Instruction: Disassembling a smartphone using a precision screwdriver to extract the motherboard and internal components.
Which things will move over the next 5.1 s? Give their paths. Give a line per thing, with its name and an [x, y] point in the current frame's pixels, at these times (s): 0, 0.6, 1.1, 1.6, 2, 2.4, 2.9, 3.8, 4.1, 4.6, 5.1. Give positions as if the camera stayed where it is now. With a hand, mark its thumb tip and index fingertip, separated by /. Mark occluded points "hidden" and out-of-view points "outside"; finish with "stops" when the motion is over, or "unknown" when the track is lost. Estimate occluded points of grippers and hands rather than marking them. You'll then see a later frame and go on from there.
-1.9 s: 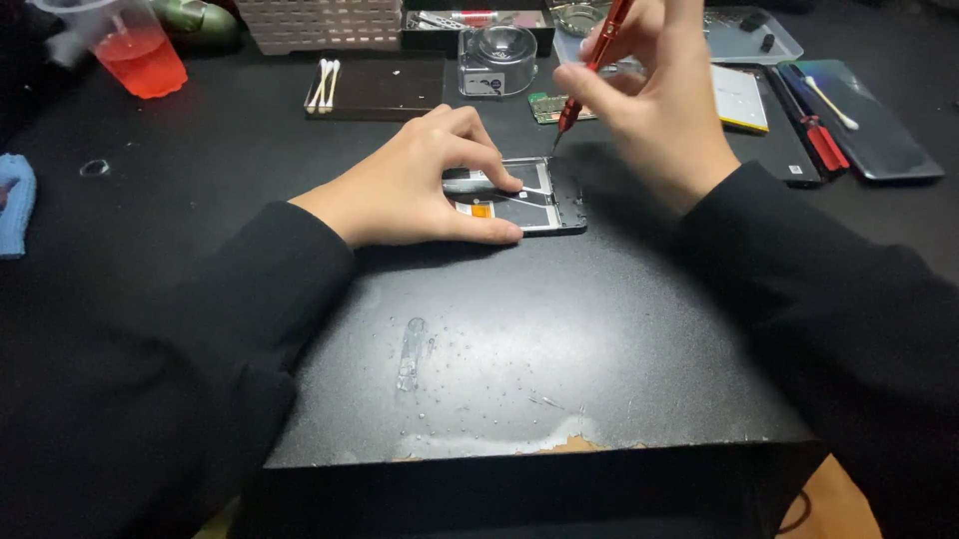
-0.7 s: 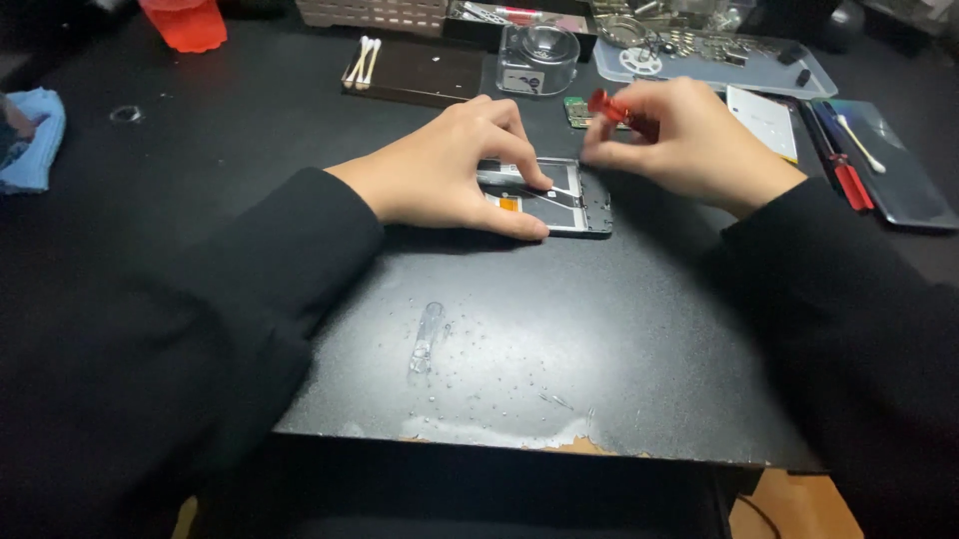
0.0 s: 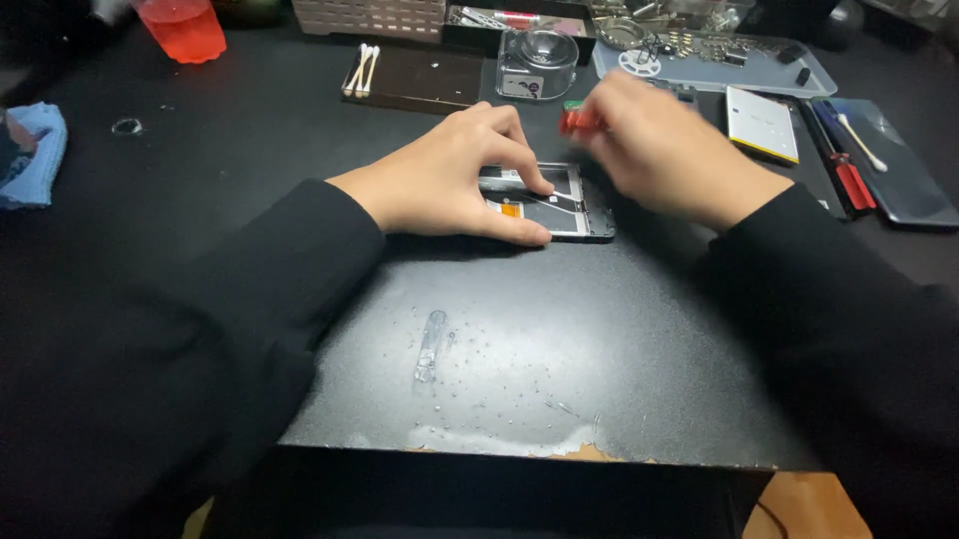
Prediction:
red precision screwdriver: [575, 121] [613, 5] [630, 128] [613, 135] [608, 134] [592, 148] [606, 143] [606, 170] [586, 182] [601, 156] [632, 145]
smartphone frame: [539, 204] [539, 188] [538, 181] [539, 181] [535, 181] stops
left hand: [544, 244]/[546, 207] [549, 228]/[548, 185] [548, 217]/[548, 175] [546, 219]/[547, 180] [540, 221]/[542, 180] [533, 224]/[539, 181] [534, 225]/[540, 184] [537, 225]/[543, 183] stops
right hand: [583, 135]/[593, 127] [588, 20]/[580, 24] [620, 138]/[579, 141] [611, 141]/[574, 157] [605, 139]/[576, 159] [603, 146]/[578, 171] [622, 149]/[587, 175] [622, 175]/[589, 199] [598, 183]/[583, 196] [614, 165]/[599, 185] [585, 168]/[594, 132]

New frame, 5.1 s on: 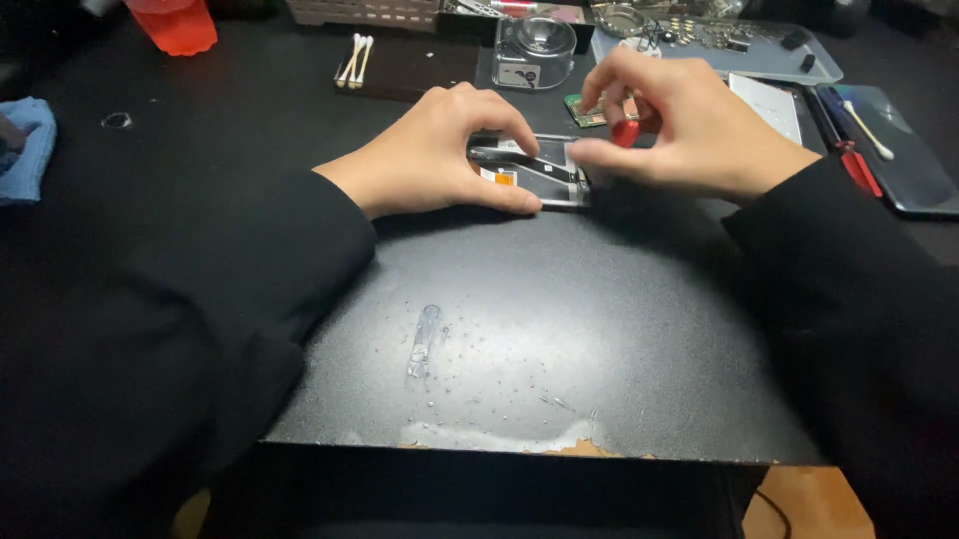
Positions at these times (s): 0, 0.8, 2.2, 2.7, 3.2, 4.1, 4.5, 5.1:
red precision screwdriver: [628, 130] [722, 69] [721, 99] [665, 107] [624, 116] [662, 67] [597, 80] [592, 78]
smartphone frame: [524, 172] [536, 167] [536, 166] [539, 166] [521, 165] [546, 192] [547, 189] [538, 187]
black speaker cover module: [602, 180] [664, 120] [659, 147] hidden hidden [680, 150] stops
black flex ribbon cable: [527, 163] [527, 163] [527, 163] [527, 163] [522, 149] [593, 86] [538, 113] [510, 107]
dark rectangular tray: [408, 66] [408, 66] [408, 66] [408, 66] [408, 66] [408, 66] [408, 66] [448, 71]
left hand: [534, 211]/[536, 163] [539, 206]/[539, 149] [543, 205]/[540, 150] [544, 205]/[540, 158] [515, 189]/[511, 123] [522, 232]/[524, 139] [525, 227]/[516, 163] [438, 92]/[431, 97]
right hand: [580, 155]/[589, 118] [674, 109]/[683, 122] [676, 156]/[689, 156] [608, 161]/[611, 153] [577, 162]/[595, 159] [623, 79]/[641, 97] [578, 104]/[596, 122] [560, 100]/[580, 112]

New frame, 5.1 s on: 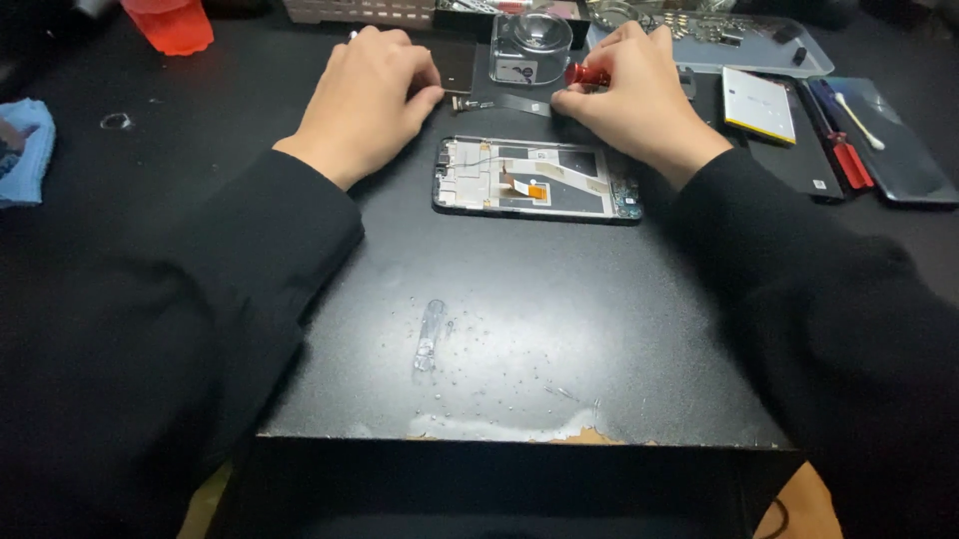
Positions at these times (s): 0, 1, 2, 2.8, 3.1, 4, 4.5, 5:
red precision screwdriver: [587, 73] [653, 77] [695, 138] [768, 86] [725, 84] [693, 102] [672, 104] [666, 109]
smartphone frame: [536, 180] [536, 180] [541, 168] [546, 160] stops
black flex ribbon cable: [509, 103] [548, 110] stops
dark rectangular tray: [447, 69] [372, 71] stops
left hand: [437, 90]/[429, 95] [487, 113]/[482, 101] [505, 209]/[506, 125] [507, 210]/[511, 102] [509, 210]/[525, 92] [512, 208]/[532, 99] stops
right hand: [556, 96]/[576, 107] [614, 63]/[619, 73] [648, 155]/[636, 157] [787, 31]/[803, 59] [767, 30]/[749, 71] [737, 22]/[701, 82] [676, 43]/[675, 92] [668, 43]/[666, 100]

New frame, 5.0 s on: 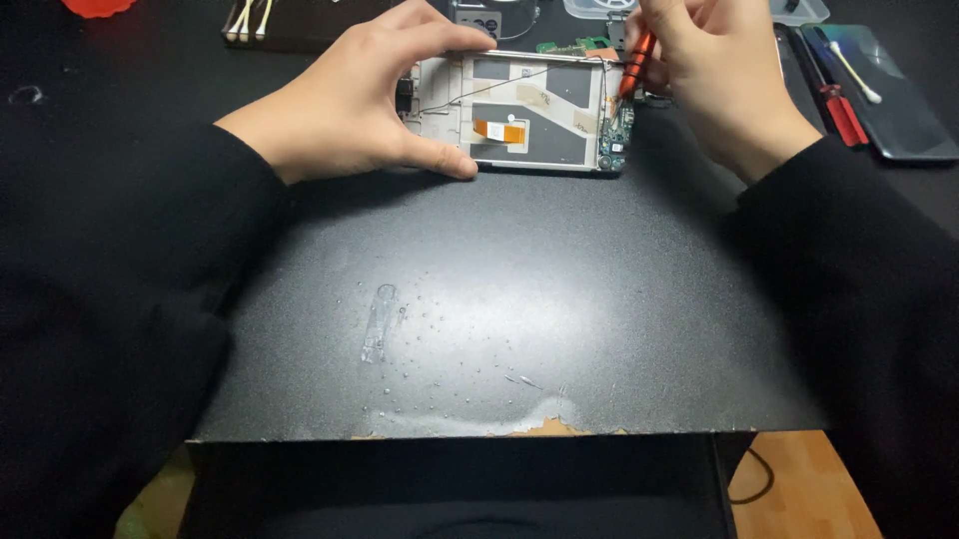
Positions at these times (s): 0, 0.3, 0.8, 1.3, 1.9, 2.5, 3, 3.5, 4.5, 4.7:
red precision screwdriver: [638, 57] [639, 55] [730, 28] [682, 57] [668, 59] [742, 25] [875, 15] [863, 6] outside [781, 3]
smartphone frame: [512, 114] [512, 112] [513, 106] [509, 105] [511, 103] [511, 105] [511, 123] [516, 130] [522, 139] [520, 139]
small blue charging circuit board: [616, 135] [613, 136] [609, 129] [605, 123] [619, 114] [679, 40] [831, 42] [942, 2] outside [711, 29]
left hand: [469, 176]/[490, 48] [468, 172]/[492, 46] [469, 173]/[476, 16] [471, 169]/outside [467, 166]/outside [467, 169]/[462, 5] [467, 175]/[474, 49] [471, 182]/[482, 67] [474, 185]/[485, 81] [473, 186]/[483, 90]
right hand: outside/[639, 47] outside/[642, 51] outside [618, 142]/[642, 107] [621, 112]/[633, 105] [690, 0]/[737, 7] outside [948, 2]/outside outside [721, 18]/[739, 22]

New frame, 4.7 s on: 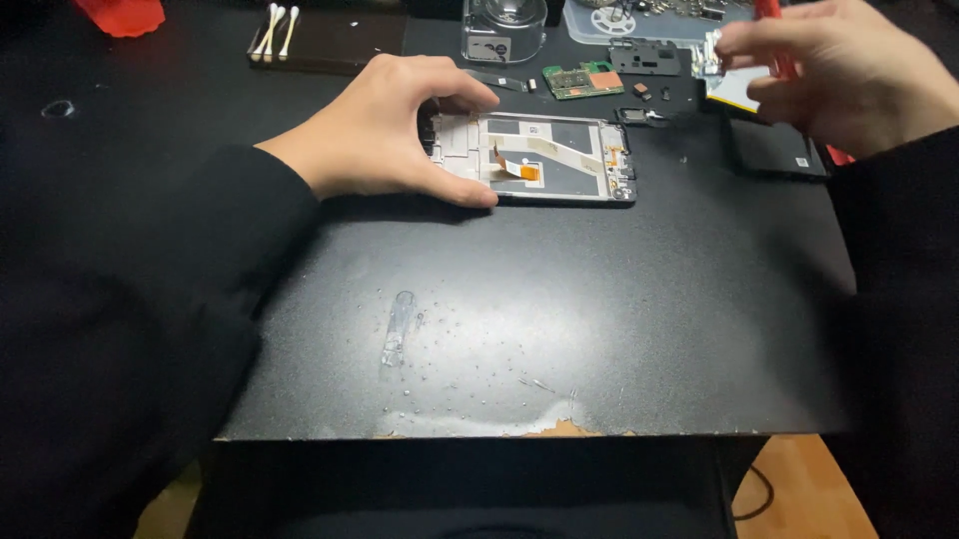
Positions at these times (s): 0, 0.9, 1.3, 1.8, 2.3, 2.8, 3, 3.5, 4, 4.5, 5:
red precision screwdriver: [773, 33] [775, 50] [773, 60] [788, 18] [686, 48] [742, 49] [703, 37] [620, 66] [611, 70] [788, 38] [654, 71]
smartphone frame: [530, 157] [526, 157] [525, 158] [523, 136] [524, 119] [521, 125] [522, 124] [523, 124] [525, 128] [525, 59] [546, 39]
small blue charging circuit board: [709, 57] [711, 118] [711, 135] [701, 145] stops
left hand: [486, 201]/[495, 112] [485, 204]/[494, 118] [485, 204]/[493, 119] [486, 191]/[492, 85] [490, 178]/[491, 60] [489, 180]/[485, 67] [491, 180]/[486, 70] [489, 183]/[484, 74] [489, 184]/[491, 67] [487, 118]/[462, 29] [498, 67]/[483, 29]
right hand: [718, 46]/[734, 50] [713, 102]/[745, 108] [720, 122]/[737, 130] [739, 43]/[743, 64] [642, 66]/[625, 68] outside/[724, 15] outside [633, 29]/[617, 54] [604, 36]/[590, 61] outside/[808, 2] [632, 10]/[649, 9]

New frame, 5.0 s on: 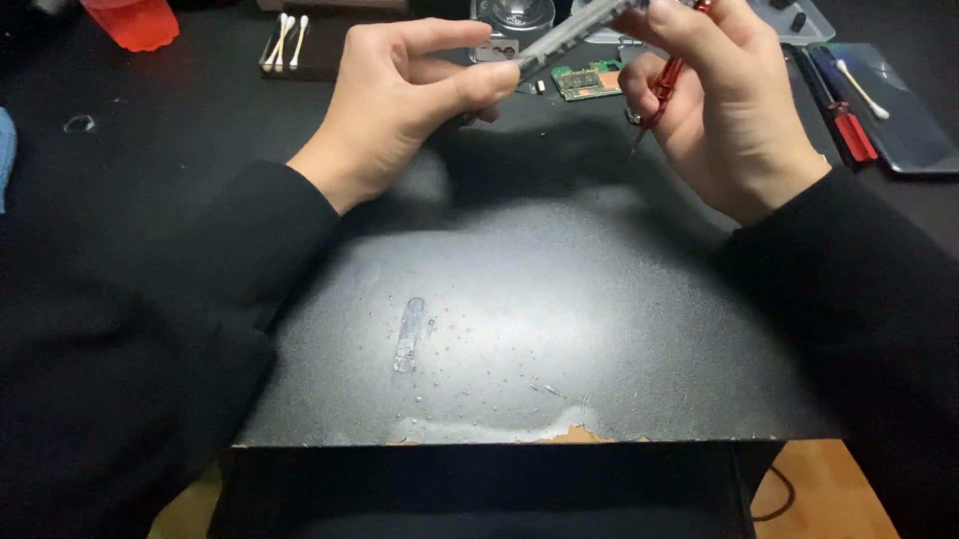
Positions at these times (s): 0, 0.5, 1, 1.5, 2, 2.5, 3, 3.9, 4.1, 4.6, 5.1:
red precision screwdriver: [670, 75] [683, 72] [697, 60] [634, 39] [613, 65] [600, 56] [605, 57] [705, 6] [700, 5] [631, 47] [640, 44]
smartphone frame: [557, 45] [583, 48] [593, 85] [570, 33] [503, 24] [501, 11] [515, 14] [577, 17] [572, 36] [545, 74] [558, 65]
left hand: [510, 76]/[494, 36] [538, 95]/[510, 40] [564, 152]/[527, 13] [590, 37]/[556, 34] [543, 38]/[532, 32] [565, 102]/[524, 14] [568, 123]/[548, 23] [576, 151]/outside [580, 125]/[556, 5] [544, 80]/[515, 40] [553, 76]/[506, 17]
right hand: [647, 14]/[664, 12] [669, 16]/[712, 31] [696, 47]/outside [601, 48]/outside [557, 110]/[529, 73] [560, 137]/[545, 86] [559, 141]/[558, 106] [627, 6]/[632, 15] [627, 13]/[639, 20] [563, 85]/[583, 47] [568, 88]/[605, 33]

